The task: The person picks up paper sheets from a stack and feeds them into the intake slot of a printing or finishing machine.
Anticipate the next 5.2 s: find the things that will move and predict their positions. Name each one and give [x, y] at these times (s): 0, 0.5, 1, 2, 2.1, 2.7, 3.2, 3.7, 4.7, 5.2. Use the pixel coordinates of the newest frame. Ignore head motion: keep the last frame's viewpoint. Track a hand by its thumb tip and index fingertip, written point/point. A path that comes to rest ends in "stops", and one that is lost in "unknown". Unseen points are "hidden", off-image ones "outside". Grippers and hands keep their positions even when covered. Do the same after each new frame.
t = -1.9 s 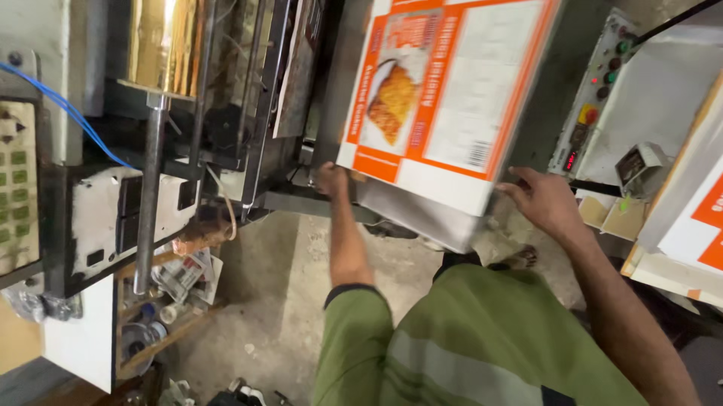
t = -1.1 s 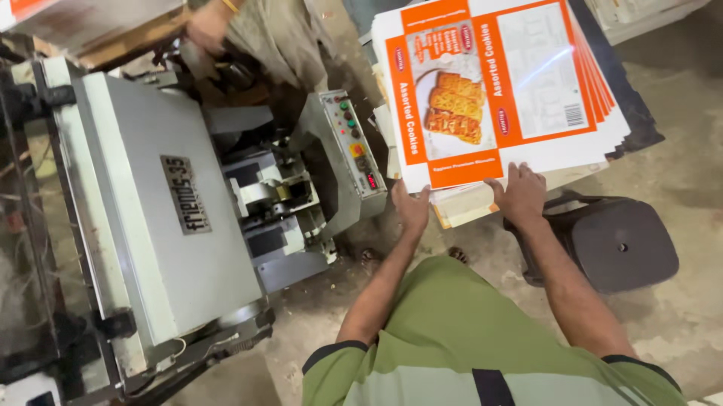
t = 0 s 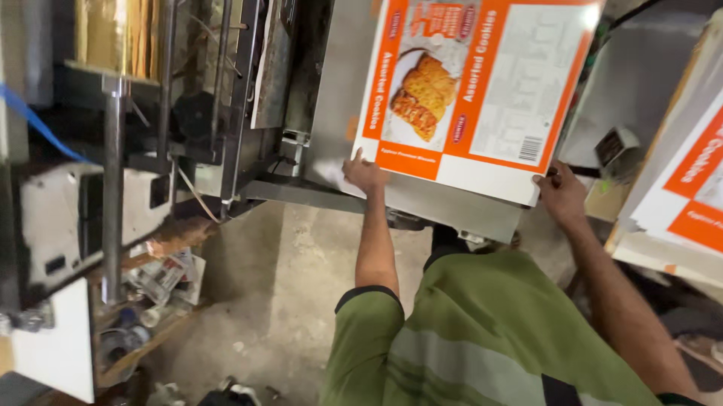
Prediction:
orange and white cookie box sheet: [474, 85] [316, 75] hidden hidden hidden hidden hidden hidden hidden hidden
orange and white cookie box sheet: [691, 180] [691, 180] outside [491, 59] [474, 64] [369, 10] hidden hidden hidden hidden
orange and white cookie box sheet: hidden hidden hidden [681, 127] [681, 127] [681, 127] outside outside [433, 95] hidden
left hand: [366, 161]/[363, 149] [272, 138]/[270, 129] [579, 165]/[557, 135] [382, 141]/[382, 129] [373, 149]/[370, 137] [359, 103]/[361, 96] [607, 171]/[589, 145] [573, 128]/[576, 98] [349, 154]/[348, 153] [543, 150]/[531, 128]
right hand: [535, 178]/[551, 162] [607, 393]/[566, 378] [713, 210]/outside [547, 142]/[565, 126] [535, 148]/[551, 132] [603, 157]/[623, 142] [689, 212]/outside outside [513, 198]/[520, 178] outside

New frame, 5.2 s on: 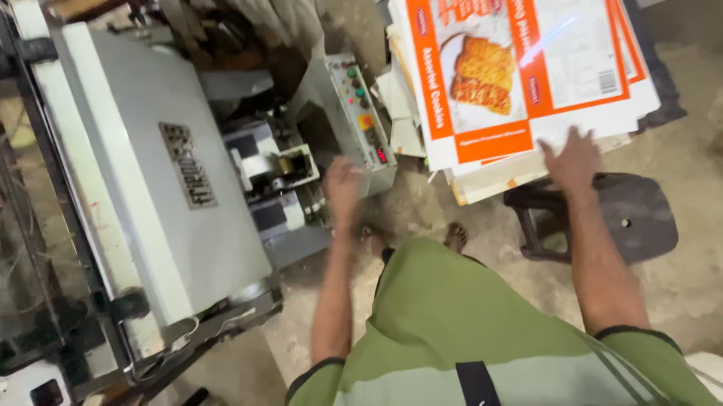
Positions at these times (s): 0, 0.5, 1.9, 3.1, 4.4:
orange and white cookie box sheet: [520, 62] [504, 60] hidden hidden hidden
orange and white cookie box sheet: hidden [611, 63] [611, 63] [372, 85] hidden
orange and white cookie box sheet: hidden hidden hidden [513, 88] [550, 39]
left hand: [356, 171]/[340, 159] [399, 130]/[391, 120] [176, 238]/[174, 231] [295, 189]/[282, 178] [439, 144]/[421, 135]
right hand: [534, 141]/[570, 121] [558, 147]/[597, 133] [428, 157]/[436, 131] [464, 132]/[473, 111] [545, 130]/[576, 110]

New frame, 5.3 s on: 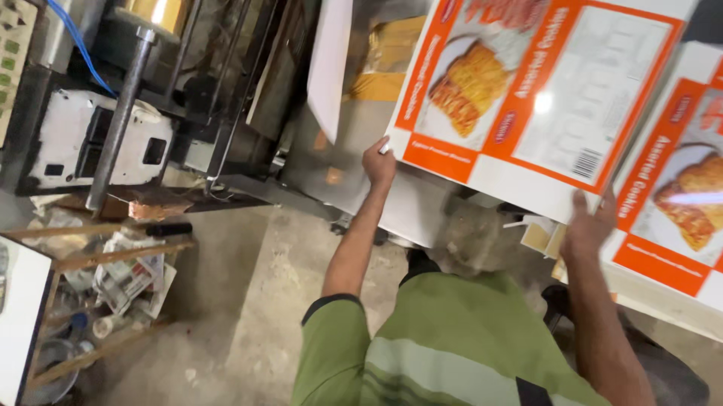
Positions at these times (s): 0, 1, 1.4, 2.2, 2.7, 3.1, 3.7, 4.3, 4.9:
orange and white cookie box sheet: [531, 90] hidden hidden [386, 82] hidden hidden hidden hidden hidden
orange and white cookie box sheet: [678, 186] outside outside [562, 109] [458, 108] hidden hidden [401, 68] hidden
orange and white cookie box sheet: hidden hidden hidden [696, 210] [696, 210] [696, 210] outside [650, 130] [517, 122]
left hand: [388, 147]/[387, 132] [388, 115]/[393, 107] [624, 227]/[614, 206] [414, 162]/[412, 146] [356, 174]/[351, 169] [374, 129]/[377, 121] [646, 230]/[634, 205] [478, 158]/[473, 137] [407, 177]/[404, 174]
right hand: [577, 191]/[597, 178] [706, 245]/outside [700, 277]/outside [616, 211]/[632, 193] [520, 195]/[528, 179] [710, 333]/[693, 324] [715, 264]/outside [694, 243]/[711, 228] [577, 208]/[586, 195]

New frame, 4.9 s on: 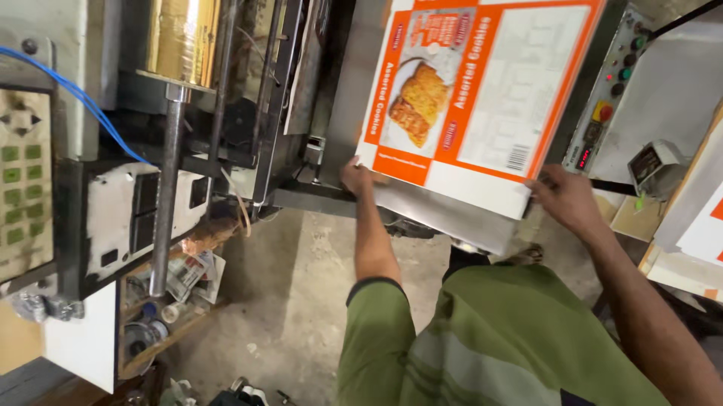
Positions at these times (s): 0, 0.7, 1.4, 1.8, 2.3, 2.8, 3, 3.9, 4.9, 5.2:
orange and white cookie box sheet: [461, 96] [414, 94] [354, 92] hidden hidden hidden hidden hidden hidden hidden
orange and white cookie box sheet: [705, 226] outside outside [521, 78] [435, 87] hidden hidden hidden hidden hidden
orange and white cookie box sheet: hidden hidden outside outside outside outside outside [553, 79] hidden hidden
left hand: [361, 159]/[358, 156] [587, 184]/[567, 173] [507, 130]/[501, 103] [398, 156]/[395, 142] [341, 161]/[339, 155] [575, 156]/[568, 139] [645, 188]/[632, 159] [418, 152]/[415, 138] [532, 157]/[533, 148] [683, 198]/[673, 179]
right hand: [528, 185]/[538, 170] [706, 243]/outside [714, 235]/[716, 217] [578, 168]/[600, 149] [531, 182]/[541, 161] outside outside [615, 177]/[637, 162] outside outside

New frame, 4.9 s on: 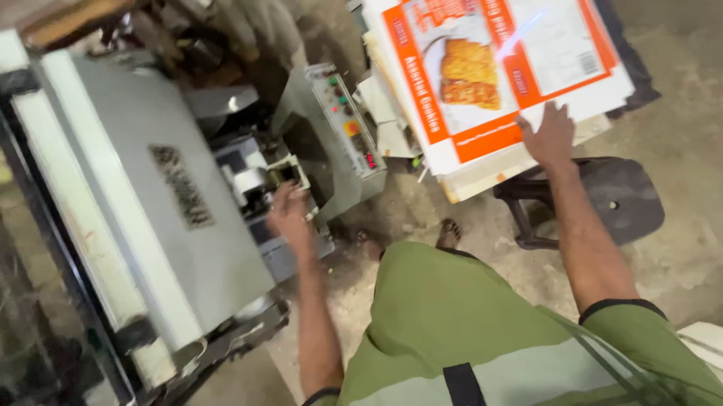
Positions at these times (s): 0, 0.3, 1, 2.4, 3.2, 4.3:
orange and white cookie box sheet: [497, 62] [509, 33] [346, 83] hidden [197, 152] hidden
orange and white cookie box sheet: hidden hidden [491, 74] [532, 7] [340, 71] hidden
orange and white cookie box sheet: hidden hidden hidden hidden [496, 72] [549, 16]
left hand: [296, 195]/[294, 188] [438, 140]/[422, 132] [284, 202]/[270, 191] [456, 121]/[435, 108] [290, 194]/[278, 185] [324, 164]/[319, 158]
right hand: [509, 123]/[541, 102] [509, 124]/[531, 107] [457, 127]/[458, 111] [524, 114]/[547, 99] [443, 109]/[443, 91] [557, 72]/[559, 53]

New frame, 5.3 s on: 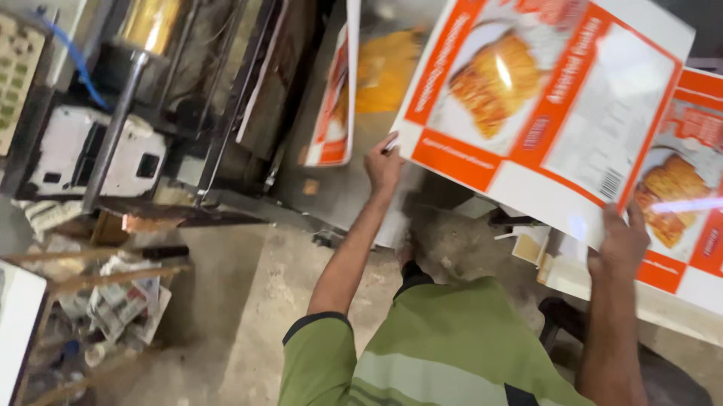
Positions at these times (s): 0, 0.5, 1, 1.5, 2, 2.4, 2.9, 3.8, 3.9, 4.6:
orange and white cookie box sheet: [542, 101] [428, 105] [406, 103] [380, 101] [347, 98] hidden hidden hidden hidden hidden
orange and white cookie box sheet: [680, 192] [680, 192] [680, 192] outside [663, 103] [481, 92] [404, 95] hidden hidden hidden
orange and white cookie box sheet: hidden hidden hidden hidden [696, 183] [696, 183] [696, 183] [714, 147] [704, 151] [473, 86]
left hand: [399, 147]/[396, 130] [341, 176]/[340, 166] [324, 138]/[326, 130] [577, 195]/[567, 174] [523, 106]/[524, 75] [379, 156]/[376, 143] [338, 160]/[334, 154] [588, 182]/[583, 171] [582, 165]/[580, 153] [377, 161]/[374, 150]
right hand: [604, 208]/[615, 195] [488, 178]/[499, 163] [591, 203]/[625, 189] [652, 224]/[686, 226] [693, 232]/[687, 220] [540, 174]/[560, 160] [478, 174]/[484, 162] [701, 236]/outside outside [532, 162]/[549, 148]

